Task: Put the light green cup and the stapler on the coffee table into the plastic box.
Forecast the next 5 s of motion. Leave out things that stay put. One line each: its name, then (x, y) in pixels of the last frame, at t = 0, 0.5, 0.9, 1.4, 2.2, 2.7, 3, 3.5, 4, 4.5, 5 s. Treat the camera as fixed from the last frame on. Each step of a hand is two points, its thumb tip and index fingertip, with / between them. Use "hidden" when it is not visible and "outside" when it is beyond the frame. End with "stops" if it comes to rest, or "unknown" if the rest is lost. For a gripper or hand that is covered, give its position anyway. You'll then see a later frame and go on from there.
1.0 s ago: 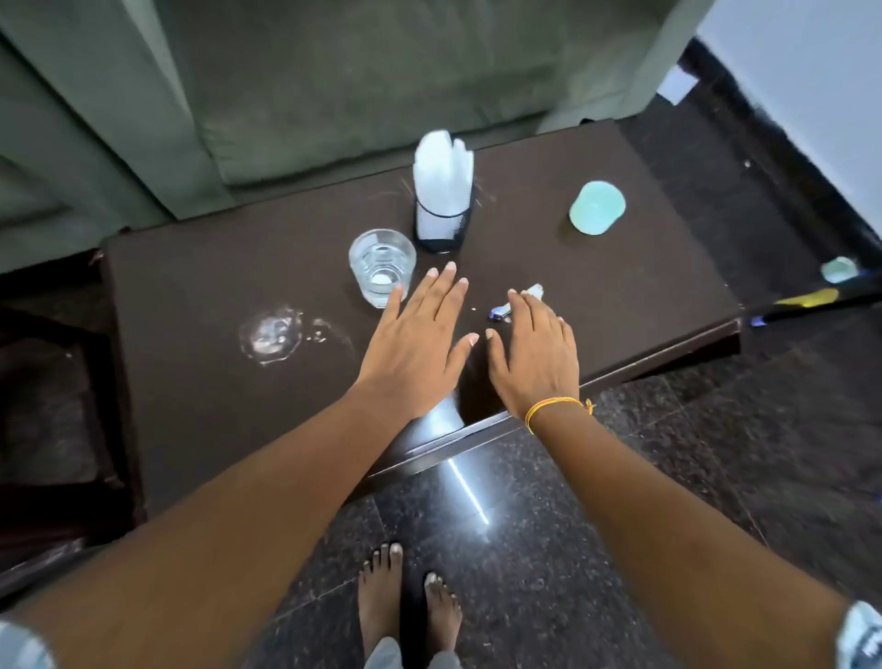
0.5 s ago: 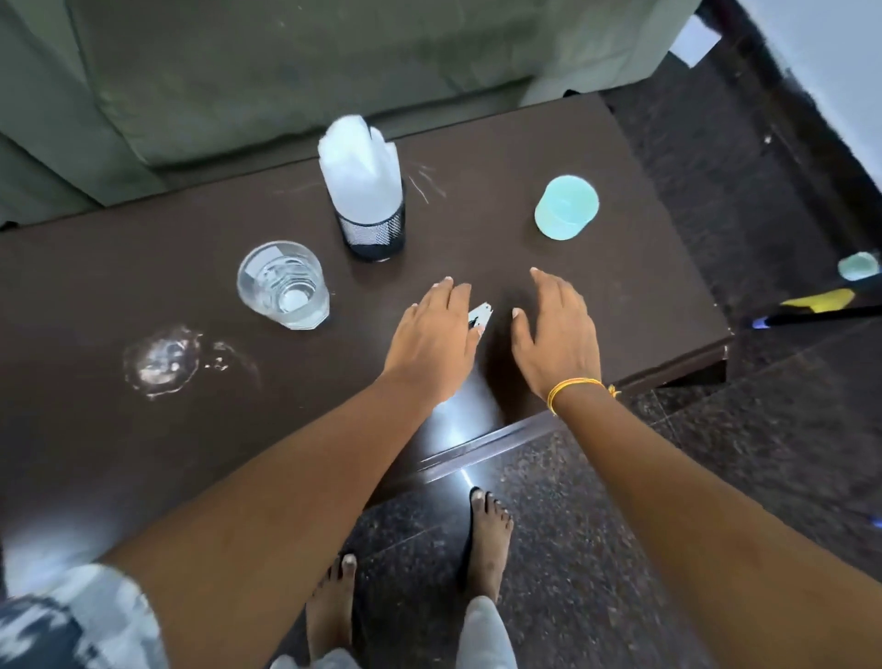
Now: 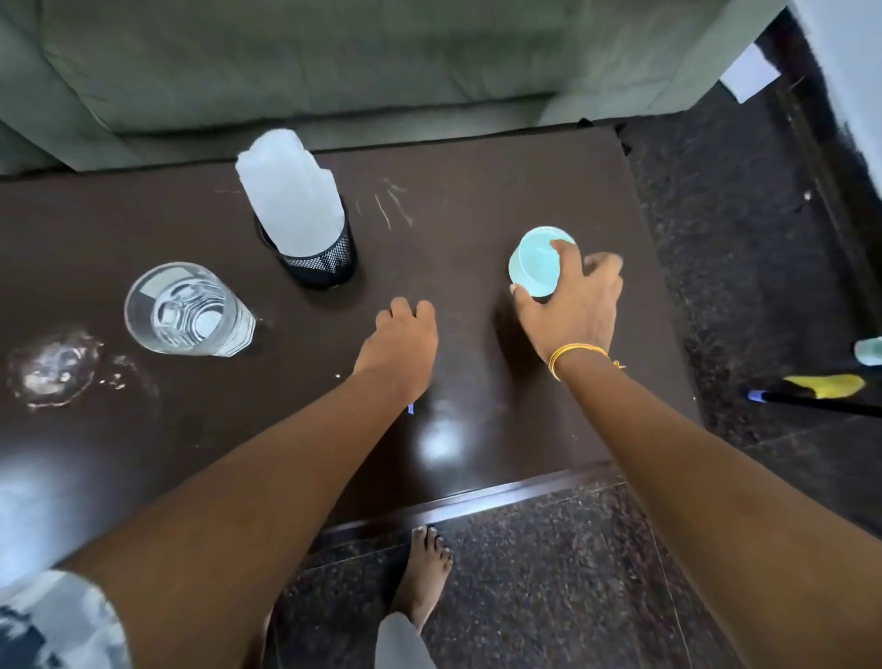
light green cup: (540, 261) (524, 283) (475, 343) (71, 615) hidden outside outside outside outside outside outside
blue and silver stapler: (411, 407) (385, 425) (365, 440) (7, 648) hidden outside outside outside outside outside outside
left hand: (404, 349)/(415, 321) (377, 347)/(402, 321) (343, 395)/(372, 371) outside unknown
right hand: (520, 288)/(556, 251) (511, 311)/(524, 306) (462, 372)/(478, 363) outside/(120, 625) unknown

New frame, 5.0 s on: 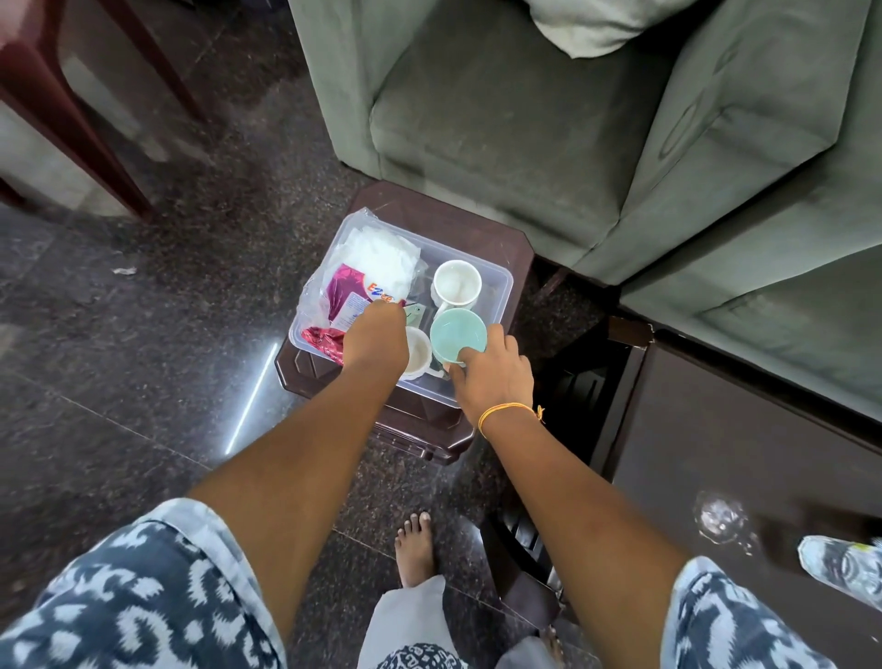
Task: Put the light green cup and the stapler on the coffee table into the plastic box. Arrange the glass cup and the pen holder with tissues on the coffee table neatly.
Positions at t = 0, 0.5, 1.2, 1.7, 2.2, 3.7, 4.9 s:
light green cup: (458, 335) (455, 338) (482, 358) (482, 358) (482, 358) hidden hidden
clear glass cup: (842, 568) (842, 568) (842, 568) (842, 568) (842, 568) (853, 560) outside
left hand: (387, 337)/(393, 323) (406, 326)/(398, 289) (507, 382)/(495, 325) (856, 663)/(837, 576) outside (874, 606)/(868, 549) outside
right hand: (454, 359)/(467, 362) (455, 360)/(472, 335) (528, 397)/(566, 353) outside outside outside outside

